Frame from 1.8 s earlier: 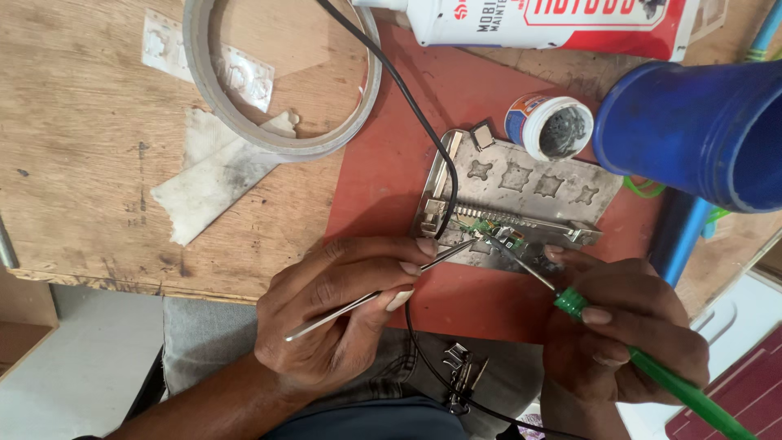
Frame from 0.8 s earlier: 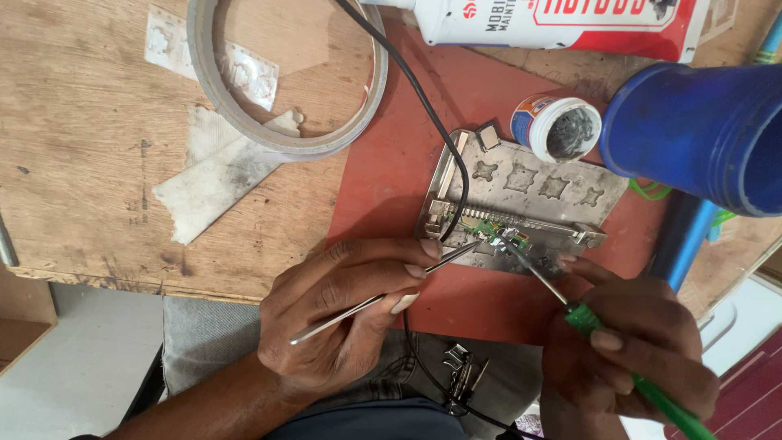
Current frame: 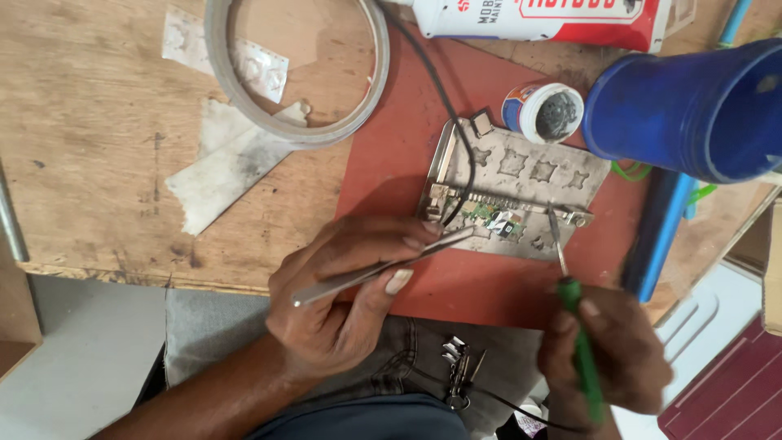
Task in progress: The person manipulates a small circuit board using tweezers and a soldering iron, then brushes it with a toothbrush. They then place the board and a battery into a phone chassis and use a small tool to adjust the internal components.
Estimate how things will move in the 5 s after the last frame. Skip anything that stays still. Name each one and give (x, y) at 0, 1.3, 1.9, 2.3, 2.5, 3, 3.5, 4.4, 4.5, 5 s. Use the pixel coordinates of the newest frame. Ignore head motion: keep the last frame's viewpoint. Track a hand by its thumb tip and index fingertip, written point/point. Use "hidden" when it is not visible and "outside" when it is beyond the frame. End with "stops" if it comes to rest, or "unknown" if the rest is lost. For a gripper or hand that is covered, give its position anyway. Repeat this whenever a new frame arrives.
green soldering iron: (579, 330) (651, 287) (640, 277) (639, 279) (640, 277) (635, 278) (595, 330) (616, 319) stops
right hand: (571, 303)/(595, 306) (634, 280)/(620, 259) (623, 269)/(606, 252) (622, 269)/(607, 252) (623, 269)/(608, 253) (615, 274)/(603, 253) (556, 302)/(569, 281) (588, 303)/(594, 280) (594, 310)/(597, 284) (595, 302)/(594, 280)

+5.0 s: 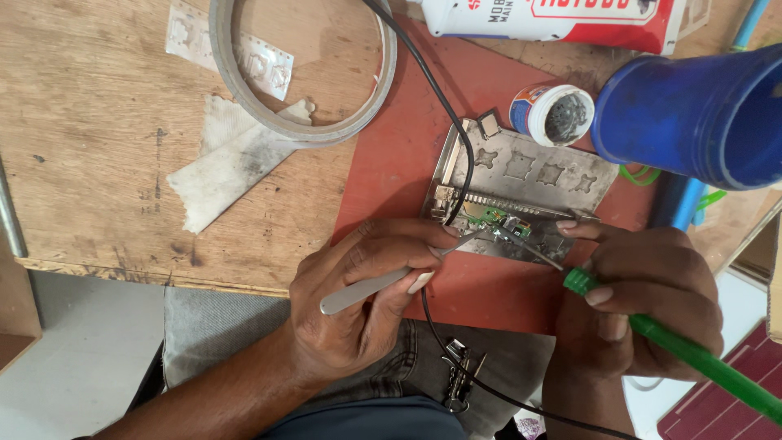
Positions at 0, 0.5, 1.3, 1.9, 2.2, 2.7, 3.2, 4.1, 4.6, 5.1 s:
small green circuit board: (499, 221) (499, 221) (499, 221) (511, 223) (514, 224) (514, 226) (505, 248) (522, 262) (518, 293) (526, 289)
metal tweezers: (400, 273) (403, 270) outside outside outside outside outside (608, 365) (573, 365) (565, 351)
green soldering iron: (638, 325) (637, 318) outside outside outside outside outside (716, 374) (666, 383) (649, 372)
left hand: (421, 259)/(423, 250) (422, 258)/(425, 247) outside (473, 274)/(486, 243) (468, 258)/(482, 236) (483, 261)/(487, 239) (475, 270)/(489, 247) (526, 349)/(503, 308) (498, 282)/(515, 263) (497, 273)/(505, 255)
right hand: (615, 307)/(613, 285) (619, 308)/(615, 284) outside/(659, 437) outside outside outside outside (581, 315)/(614, 334) (549, 332)/(574, 351) (546, 324)/(567, 336)

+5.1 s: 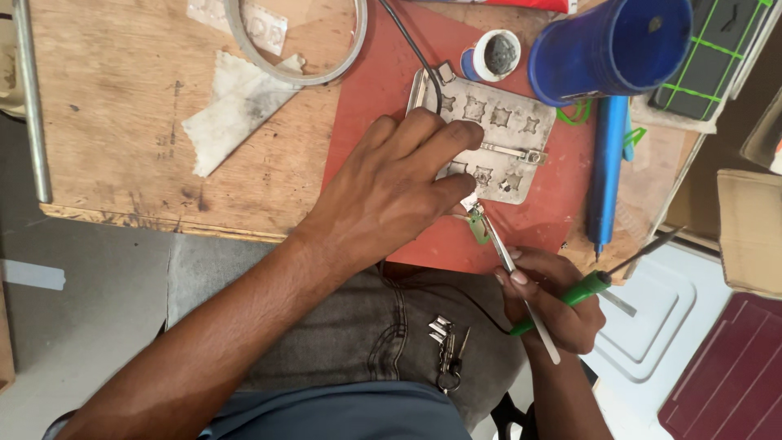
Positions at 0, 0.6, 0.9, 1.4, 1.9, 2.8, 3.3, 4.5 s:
metal tweezers: (518, 282) (506, 277) (500, 272) (504, 275) (561, 293) (466, 280) (419, 199) (412, 187)
green soldering iron: (586, 287) (573, 282) (565, 283) (569, 280) (627, 289) (541, 297) (580, 294) (587, 274)
left hand: (450, 203)/(455, 187) (454, 207)/(453, 185) (453, 208)/(450, 184) (449, 200)/(450, 187) (459, 229)/(452, 202) (476, 306)/(472, 287) (431, 205)/(425, 195) (419, 191)/(408, 182)
right hand: (502, 263)/(518, 267) (487, 259)/(508, 260) (485, 261)/(501, 262) (485, 259)/(503, 260) (542, 270)/(561, 274) (468, 305)/(495, 287) (561, 280)/(572, 273) (555, 247)/(564, 242)

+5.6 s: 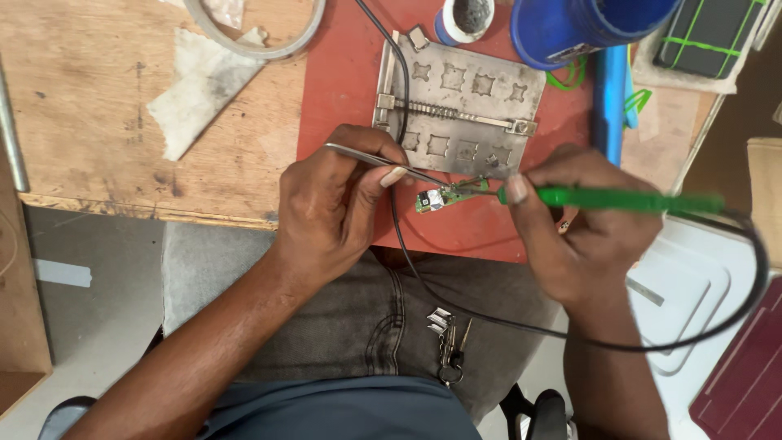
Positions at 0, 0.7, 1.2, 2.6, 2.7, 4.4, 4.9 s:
metal tweezers: (386, 164) (386, 165) (387, 164) (381, 163) (381, 162) (344, 273) (239, 209)
green soldering iron: (586, 198) (604, 230) (592, 223) (585, 226) (585, 226) hidden hidden
left hand: (395, 164)/(387, 159) (398, 171)/(379, 173) (398, 171)/(379, 170) (395, 169)/(380, 167) (394, 168)/(381, 167) (411, 241)/(391, 239) (272, 145)/(262, 133)
right hand: (522, 178)/(530, 188) (581, 205)/(582, 209) (564, 194)/(565, 201) (557, 195)/(560, 202) (558, 195)/(559, 202) unknown

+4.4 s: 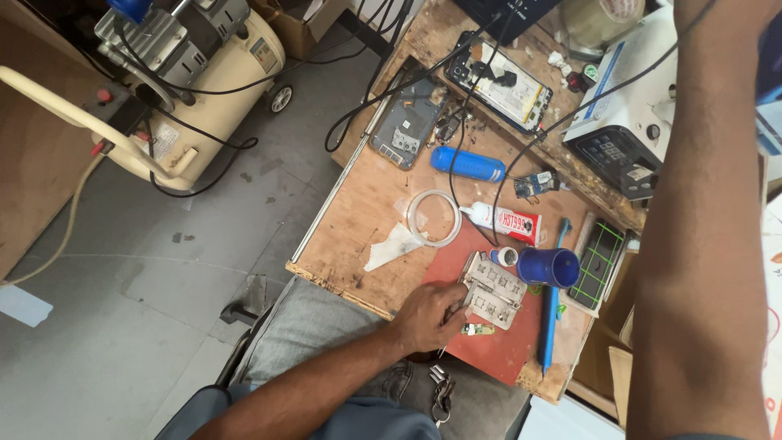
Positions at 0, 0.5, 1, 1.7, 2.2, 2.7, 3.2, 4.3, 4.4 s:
small green circuit board: (479, 329) (479, 329) (479, 329) (467, 323) (571, 384) (538, 394) (538, 398) outside (519, 351)
metal tweezers: (455, 312) (410, 271) (367, 231) stops
left hand: (469, 309)/(456, 307) (395, 246)/(388, 238) (440, 288)/(432, 265) (458, 328)/(452, 313) (563, 417)/(557, 376) (527, 426)/(526, 387) (526, 427)/(525, 389) outside/(573, 438) (496, 359)/(494, 342)

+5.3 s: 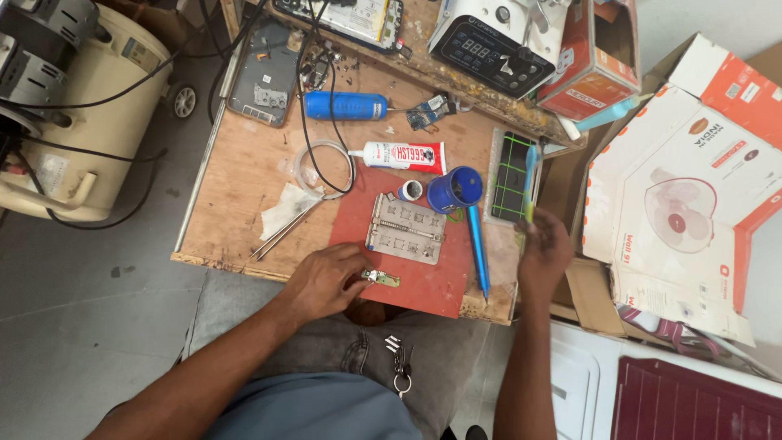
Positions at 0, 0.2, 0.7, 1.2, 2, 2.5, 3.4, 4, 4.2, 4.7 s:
blue and green toothbrush: (529, 189) (549, 220) (413, 289) (402, 288) (426, 295) (404, 286) (400, 287) (420, 254) (417, 251) (443, 240)
right hand: (531, 226)/(535, 211) (538, 245)/(537, 234) (442, 299)/(429, 283) (440, 312)/(424, 288) (444, 300)/(432, 283) (441, 302)/(429, 284) (434, 302)/(420, 283) (426, 261)/(427, 245) (427, 257)/(431, 251) (444, 252)/(444, 248)

